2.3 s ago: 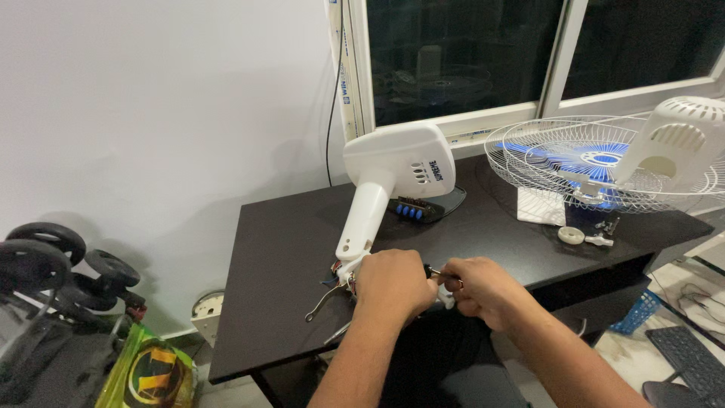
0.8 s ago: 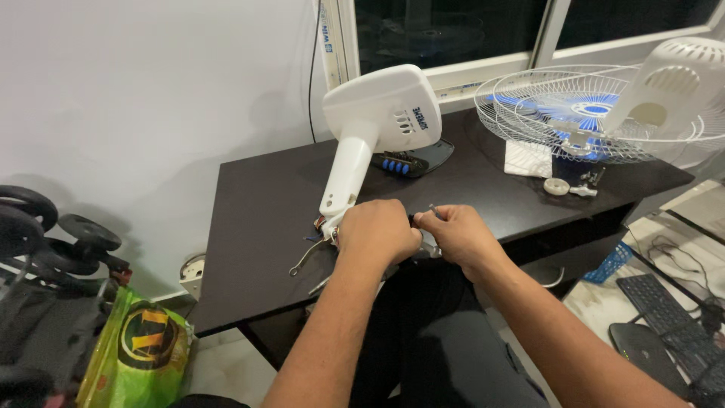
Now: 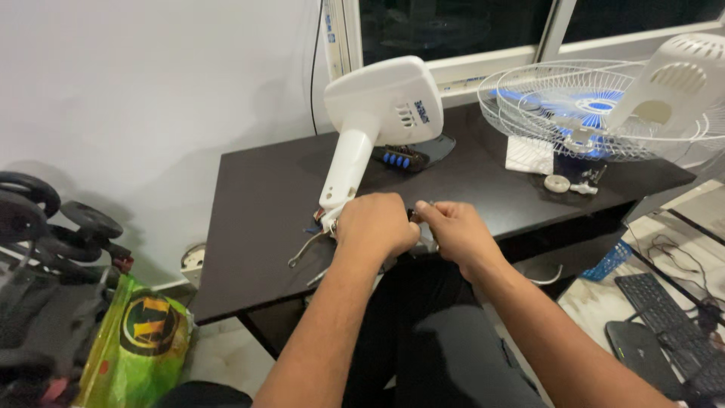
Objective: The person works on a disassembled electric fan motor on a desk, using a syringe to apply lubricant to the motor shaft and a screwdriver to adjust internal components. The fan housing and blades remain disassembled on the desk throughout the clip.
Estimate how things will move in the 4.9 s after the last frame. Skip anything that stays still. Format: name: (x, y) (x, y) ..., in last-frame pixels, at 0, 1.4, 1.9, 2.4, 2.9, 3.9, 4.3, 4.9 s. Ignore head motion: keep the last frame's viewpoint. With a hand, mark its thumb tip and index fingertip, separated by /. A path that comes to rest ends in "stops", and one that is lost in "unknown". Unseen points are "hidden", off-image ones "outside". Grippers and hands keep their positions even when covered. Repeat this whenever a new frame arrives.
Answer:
thin blue screwdriver: (427, 206) (431, 195) hidden hidden hidden (513, 181) stops
right hand: (417, 208)/(417, 226) (414, 217)/(415, 227) (417, 222)/(423, 217) (442, 218)/(448, 217) (464, 173)/(467, 180) (643, 183)/(642, 184) (603, 189)/(609, 186) (603, 191)/(610, 186)

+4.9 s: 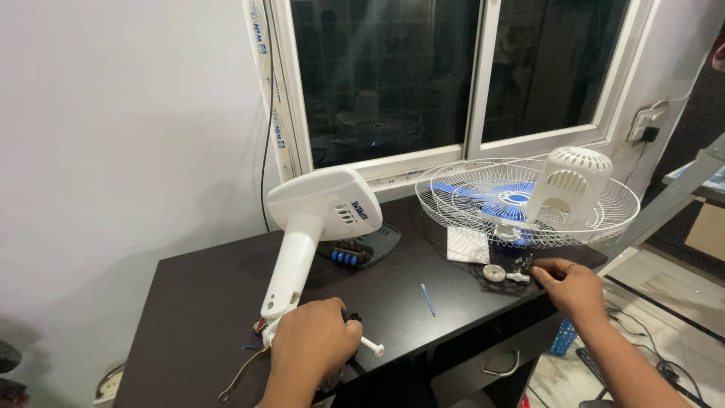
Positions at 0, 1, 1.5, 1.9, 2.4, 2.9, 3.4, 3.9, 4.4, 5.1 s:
black gearbox cover with white oscillation knob: (364, 340) (351, 329) (354, 324) (375, 338) (386, 321) (395, 316) (438, 278) (434, 283) (441, 274) (444, 267)
fan motor with wires: (321, 356) (317, 342) (317, 337) (316, 340) (320, 338) stops
left hand: (348, 327)/(338, 331) (335, 302)/(332, 308) (335, 297)/(334, 303) (334, 299)/(331, 311) (334, 299)/(334, 306) (330, 302)/(333, 309) (328, 299)/(331, 303) (324, 303)/(331, 309) (328, 298)/(329, 303) (326, 300)/(330, 300)
right hand: (536, 272)/(540, 266) (355, 335)/(356, 290) (365, 334)/(357, 310) (381, 325)/(379, 321) (388, 309)/(389, 310) (396, 310)/(393, 304) (439, 279)/(432, 268) (438, 284)/(429, 267) (446, 277)/(447, 256) (460, 264)/(461, 254)

